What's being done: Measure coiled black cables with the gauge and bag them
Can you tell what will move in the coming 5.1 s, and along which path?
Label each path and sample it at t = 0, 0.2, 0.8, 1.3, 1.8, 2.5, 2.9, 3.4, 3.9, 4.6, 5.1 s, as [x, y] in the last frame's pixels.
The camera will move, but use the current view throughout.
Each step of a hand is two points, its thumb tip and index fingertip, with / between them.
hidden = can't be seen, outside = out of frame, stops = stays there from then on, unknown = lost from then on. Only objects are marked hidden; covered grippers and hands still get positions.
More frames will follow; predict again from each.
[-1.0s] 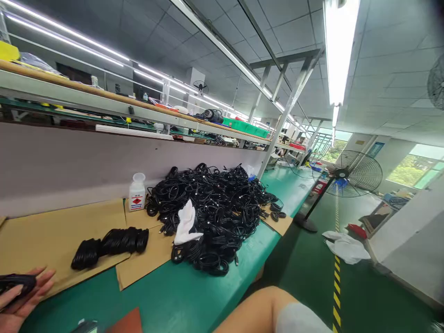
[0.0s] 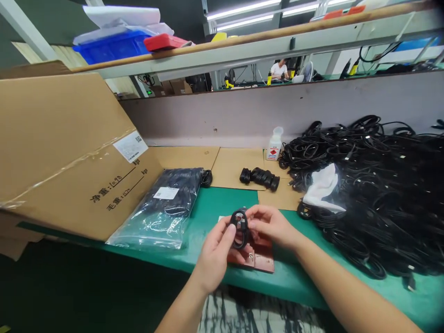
coiled black cable: [239, 229] [236, 236] [234, 245] [243, 271] [246, 300] [244, 311] [244, 282] [249, 287] [245, 285] [243, 278] [244, 277]
left hand: [237, 224]/[242, 219] [237, 230]/[242, 221] [233, 239]/[235, 234] [237, 265]/[243, 265] [247, 295]/[255, 296] [236, 314]/outside [241, 282]/[239, 307] [246, 278]/[246, 303] [243, 276]/[245, 301] [242, 267]/[247, 293] [244, 266]/[252, 293]
right hand: [247, 225]/[244, 221] [245, 232]/[244, 228] [244, 248]/[244, 247] [241, 267]/[240, 261] [248, 294]/[241, 295] [250, 301]/[257, 303] [265, 286]/[244, 275] [266, 303]/[248, 275] [261, 295]/[246, 275] [259, 288]/[245, 269] [260, 281]/[247, 269]

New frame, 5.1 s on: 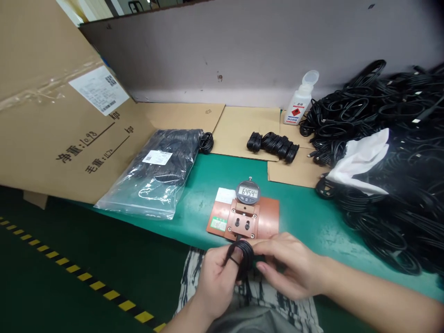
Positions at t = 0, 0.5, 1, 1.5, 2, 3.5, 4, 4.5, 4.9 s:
coiled black cable: [241, 259] [240, 254] [236, 253] [237, 253] [239, 253] [255, 265] [255, 269] [249, 263] [248, 269]
left hand: [242, 247]/[248, 273] [238, 245]/[237, 275] [234, 244]/[235, 272] [233, 246]/[231, 272] [239, 246]/[235, 274] [247, 273]/[248, 247] [252, 275]/[252, 270] [255, 268]/[251, 258] [250, 270]/[256, 267]
right hand: [261, 266]/[245, 254] [261, 263]/[246, 253] [263, 264]/[249, 262] [256, 267]/[242, 249] [254, 270]/[246, 254] [265, 281]/[276, 280] [263, 279]/[263, 275] [261, 279]/[258, 263] [261, 289]/[261, 275]

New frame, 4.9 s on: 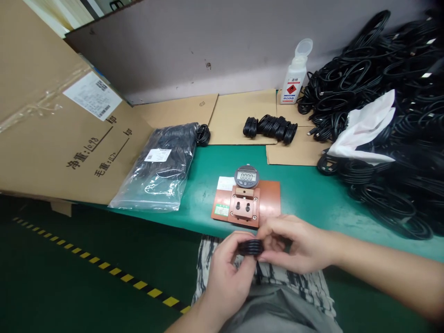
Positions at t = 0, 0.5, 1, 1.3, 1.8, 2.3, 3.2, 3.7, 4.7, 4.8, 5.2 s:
coiled black cable: [250, 248] [250, 251] [254, 252] [253, 251] [250, 246] [252, 244] [238, 244] [241, 239] [237, 229] stops
left hand: [253, 249]/[259, 246] [254, 255]/[256, 249] [264, 279]/[260, 239] [262, 276]/[256, 244] [259, 250]/[259, 249] [257, 246]/[258, 241] [241, 228]/[237, 251] [242, 235]/[237, 247] [242, 218]/[242, 245] stops
right hand: [263, 264]/[262, 251] [261, 262]/[256, 250] [261, 254]/[259, 249] [261, 254]/[252, 244] [261, 253]/[245, 230] [262, 257]/[247, 235] [260, 271]/[235, 233] [263, 268]/[238, 224] [266, 258]/[286, 266] [266, 258]/[284, 268] [264, 256]/[279, 267]

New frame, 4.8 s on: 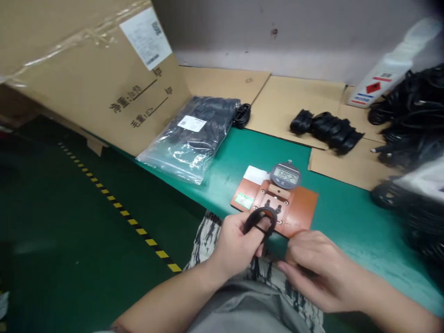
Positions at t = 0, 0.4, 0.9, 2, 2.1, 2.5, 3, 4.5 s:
left hand: [270, 216]/[261, 243] [267, 216]/[260, 242] [268, 216]/[258, 240] [266, 225]/[255, 245] [266, 224]/[255, 244] [266, 224]/[255, 244] [268, 221]/[261, 243] [263, 220]/[255, 245]

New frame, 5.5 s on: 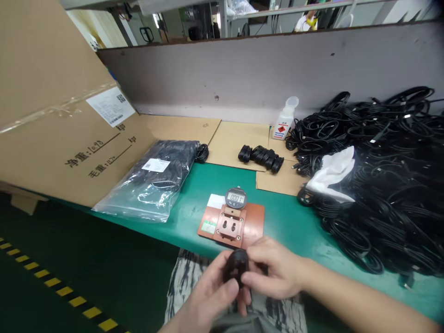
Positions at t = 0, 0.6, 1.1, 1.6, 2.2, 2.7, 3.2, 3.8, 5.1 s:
coiled black cable: [236, 267] [218, 224] [196, 149] [197, 150] stops
coiled black cable: [245, 154] [245, 154] [245, 154] [245, 154] [236, 145] [209, 227] [206, 283] [211, 284] [222, 283]
left hand: [236, 276]/[248, 268] [217, 245]/[224, 218] [202, 154]/[200, 149] [216, 154]/[214, 142] [242, 145]/[241, 146] [211, 230]/[218, 217] [204, 290]/[216, 254] [216, 272]/[217, 267] [237, 291]/[234, 287]
right hand: [245, 282]/[260, 280] [247, 257]/[262, 266] [245, 257]/[262, 266] [244, 257]/[261, 265] [250, 255]/[265, 261] [235, 232]/[234, 233] [216, 282]/[211, 259] [221, 305]/[209, 281] [229, 267]/[241, 275]

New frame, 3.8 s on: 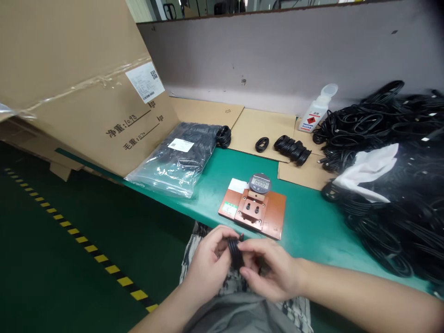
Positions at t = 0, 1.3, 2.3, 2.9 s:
coiled black cable: [235, 253] [243, 254] [237, 230] [237, 227]
left hand: [239, 245]/[240, 241] [259, 264]/[254, 261] [250, 241]/[248, 235] [247, 234]/[246, 237]
right hand: [245, 272]/[239, 249] [252, 242]/[263, 251] [254, 237]/[247, 230] [254, 235]/[247, 230]

